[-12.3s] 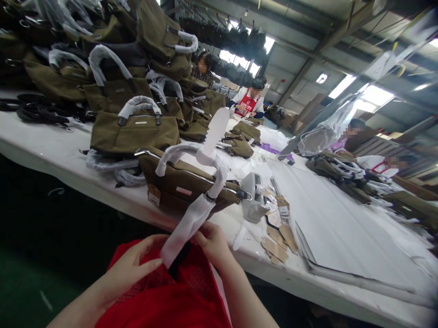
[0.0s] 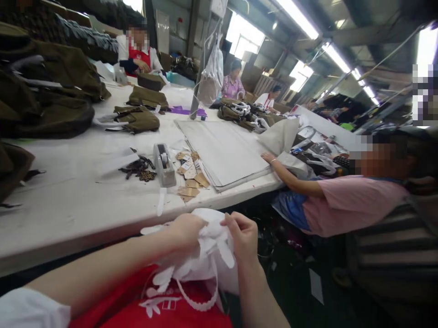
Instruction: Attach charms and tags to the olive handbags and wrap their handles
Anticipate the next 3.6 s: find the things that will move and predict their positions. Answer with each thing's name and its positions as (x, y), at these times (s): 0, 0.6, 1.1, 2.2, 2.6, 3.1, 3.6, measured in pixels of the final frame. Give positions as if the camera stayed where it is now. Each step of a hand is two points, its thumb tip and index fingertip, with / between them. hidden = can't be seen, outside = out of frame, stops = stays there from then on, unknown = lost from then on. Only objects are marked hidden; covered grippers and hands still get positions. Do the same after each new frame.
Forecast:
white plastic bag: (212, 255) (159, 226) (192, 218) (192, 235) (185, 240) (194, 244) (190, 244)
bunch of white wrapping strips: (188, 260) (101, 167) (90, 150) stops
left hand: (198, 243)/(203, 236) (93, 152)/(107, 157) (92, 105)/(45, 88) (190, 203)/(190, 180) (178, 207)/(185, 199) (188, 223)/(197, 216) (185, 223)/(193, 219)
right hand: (225, 217)/(221, 230) (192, 103)/(200, 123) (212, 124)/(216, 140) (201, 151)/(199, 163) (217, 254)/(220, 239) (193, 272)/(194, 250) (199, 261)/(197, 244)

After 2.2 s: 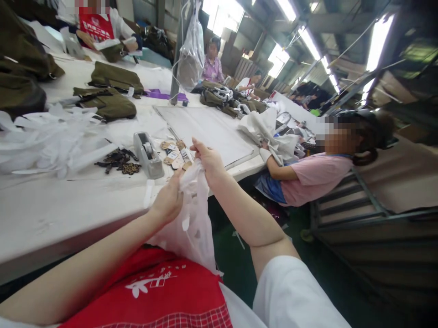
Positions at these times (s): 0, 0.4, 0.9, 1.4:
white plastic bag: (190, 219) (183, 224) (190, 227) (186, 228)
left hand: (184, 190)/(182, 167) (171, 196)/(177, 187) (184, 209)/(191, 202) (180, 210)/(188, 205)
right hand: (192, 136)/(190, 149) (213, 232)/(214, 220) (192, 252)/(191, 234) (196, 242)/(192, 228)

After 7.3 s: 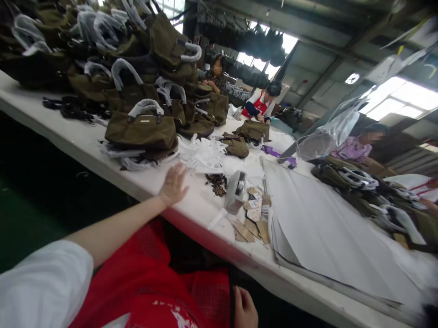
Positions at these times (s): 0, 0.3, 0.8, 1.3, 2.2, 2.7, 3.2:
olive handbag with wrapped handles: (140, 130) (133, 128) (127, 117) (157, 176) (149, 195) (137, 231) (179, 167)
left hand: (188, 188)/(187, 172) (147, 148)/(138, 139) (132, 125)/(132, 119) (162, 193)/(170, 186) (138, 207)/(136, 190) (114, 210)/(125, 198) (142, 189)/(131, 166)
right hand: (234, 286)/(230, 289) (205, 266)/(202, 269) (181, 284)/(177, 285) (195, 240)/(194, 244) (181, 189)/(184, 183) (177, 219)/(179, 211) (203, 186)/(204, 183)

